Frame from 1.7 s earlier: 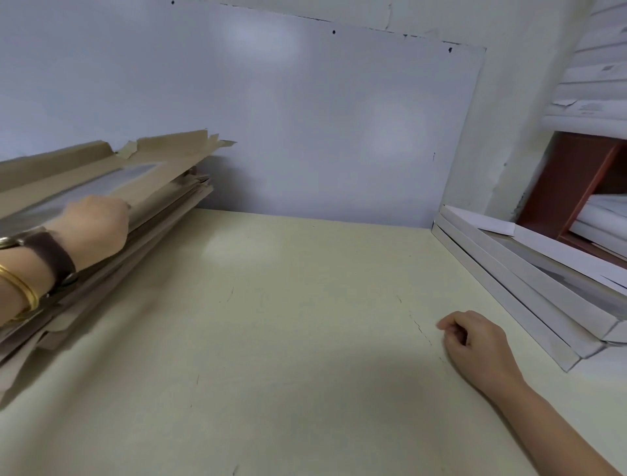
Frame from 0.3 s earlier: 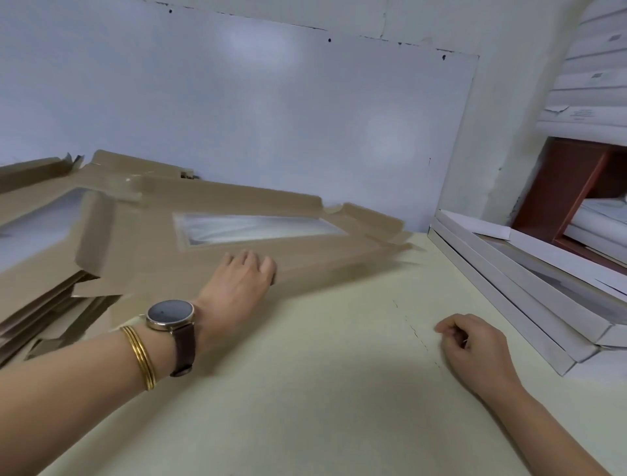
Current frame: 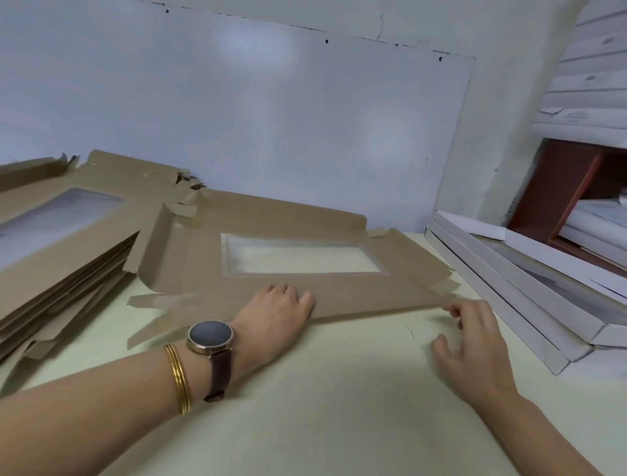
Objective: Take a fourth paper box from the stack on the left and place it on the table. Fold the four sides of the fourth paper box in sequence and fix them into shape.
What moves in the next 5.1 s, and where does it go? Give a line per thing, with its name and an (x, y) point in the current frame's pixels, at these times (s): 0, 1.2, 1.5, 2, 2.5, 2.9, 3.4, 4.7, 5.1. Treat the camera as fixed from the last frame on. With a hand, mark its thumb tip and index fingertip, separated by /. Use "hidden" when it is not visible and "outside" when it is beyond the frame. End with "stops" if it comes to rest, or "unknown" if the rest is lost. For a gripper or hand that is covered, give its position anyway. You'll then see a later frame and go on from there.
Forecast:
brown and white windowed paper box: (299, 259) (332, 288) (331, 290) (332, 281) (325, 279) (324, 283) (326, 283) (324, 281) (325, 286)
left hand: (290, 303)/(303, 296) (254, 316)/(262, 324) (264, 310)/(249, 306) (271, 300)/(266, 267) (309, 314)/(316, 289) (278, 310)/(270, 284) (250, 305)/(226, 280) (235, 285)/(221, 293) (237, 307)/(232, 301)
right hand: (445, 339)/(444, 313) (429, 332)/(439, 341) (415, 328)/(429, 332) (402, 304)/(410, 283) (307, 317)/(315, 289) (376, 323)/(388, 299) (419, 321)/(431, 304) (425, 300)/(440, 317) (421, 326)/(426, 328)

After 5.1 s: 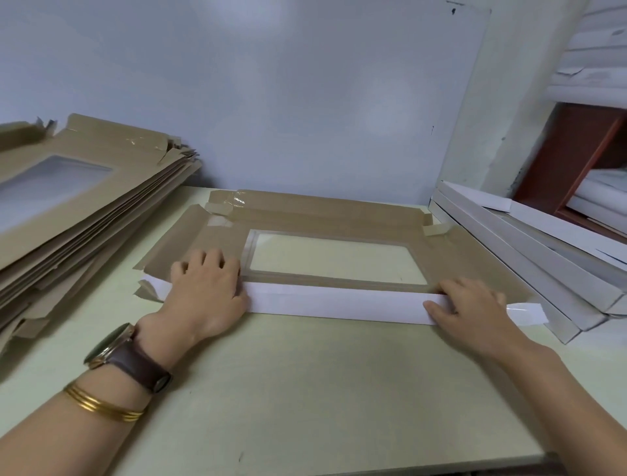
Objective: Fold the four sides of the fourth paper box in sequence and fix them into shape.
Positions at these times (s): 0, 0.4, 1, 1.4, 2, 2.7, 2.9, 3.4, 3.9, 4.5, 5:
left hand: (241, 281)/(235, 276) (309, 308)/(319, 276) (300, 312)/(291, 273) (263, 300)/(245, 267) (250, 296)/(227, 263) (265, 299)/(274, 275) (287, 314)/(292, 286) (275, 286)/(263, 299) (262, 276)/(234, 293) (221, 277)/(181, 291) (221, 276)/(188, 288)
right hand: (432, 299)/(436, 301) (324, 307)/(327, 272) (379, 318)/(392, 287) (441, 320)/(451, 292) (449, 319)/(459, 292) (424, 330)/(422, 287) (400, 327)/(398, 288) (390, 294)/(397, 309) (410, 294)/(435, 310) (459, 295)/(474, 312) (448, 289)/(474, 300)

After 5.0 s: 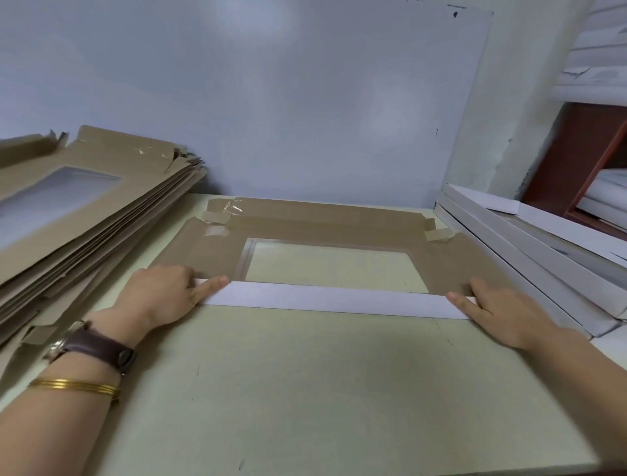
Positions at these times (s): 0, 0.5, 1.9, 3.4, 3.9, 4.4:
brown and white windowed paper box: (333, 266) (332, 264) (333, 265) (317, 254) (326, 252) (334, 256)
left hand: (225, 282)/(193, 294) (230, 278)/(246, 256) (300, 286)/(298, 264) (329, 288)/(310, 296) (336, 297)/(306, 287) (289, 295)/(290, 289)
right hand: (454, 293)/(480, 305) (442, 297)/(426, 268) (440, 295)/(428, 275) (356, 306)/(383, 319) (334, 356)/(366, 358) (298, 360)/(344, 383)

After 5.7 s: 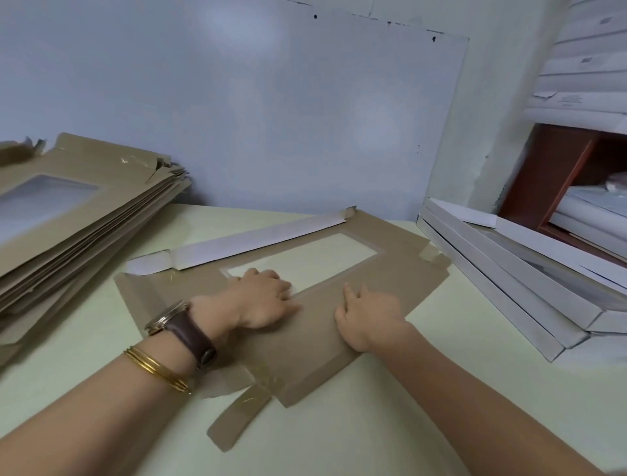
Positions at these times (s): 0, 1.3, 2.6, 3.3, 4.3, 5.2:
brown and white windowed paper box: (299, 270) (313, 271) (318, 274) (319, 277) (317, 272) (318, 269)
left hand: (300, 299)/(291, 291) (234, 295)/(245, 303) (300, 300)/(303, 273) (252, 290)/(245, 265) (220, 281)/(212, 260) (226, 266)/(207, 259)
right hand: (341, 299)/(349, 279) (401, 309)/(404, 313) (294, 305)/(304, 280) (380, 307)/(386, 283) (403, 296)/(408, 277) (417, 285)/(431, 284)

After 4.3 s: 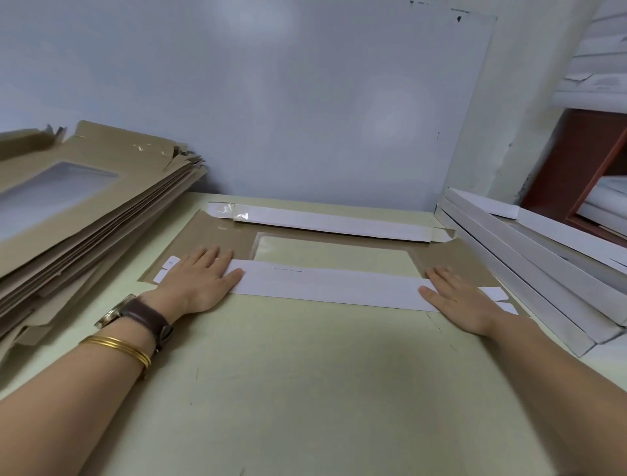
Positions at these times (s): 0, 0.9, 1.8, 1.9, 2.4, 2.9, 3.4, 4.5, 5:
left hand: (238, 269)/(229, 249) (245, 253)/(226, 247) (283, 301)/(315, 271) (322, 309)/(333, 276) (311, 317)/(301, 278) (241, 302)/(232, 266) (234, 312)/(243, 272) (252, 272)/(240, 283) (248, 279)/(211, 282)
right hand: (423, 288)/(428, 268) (440, 276)/(454, 275) (404, 307)/(383, 274) (357, 306)/(354, 272) (372, 325)/(381, 289) (462, 327)/(467, 296) (457, 330)/(448, 301) (443, 297)/(456, 310) (444, 296)/(471, 310)

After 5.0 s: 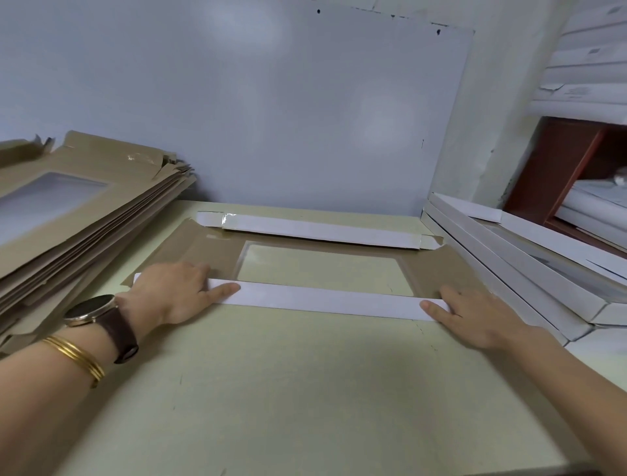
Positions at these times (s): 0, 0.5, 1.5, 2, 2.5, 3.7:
brown and white windowed paper box: (323, 271) (323, 269) (321, 268) (323, 268) (324, 267) (306, 255)
left hand: (234, 285)/(198, 288) (220, 283)/(187, 280) (310, 295)/(311, 272) (237, 281)/(236, 260) (210, 273)/(207, 254) (315, 278)/(318, 284)
right hand: (425, 298)/(452, 311) (428, 301)/(449, 303) (313, 306)/(317, 279) (414, 302)/(410, 285) (431, 305)/(428, 285) (333, 292)/(351, 313)

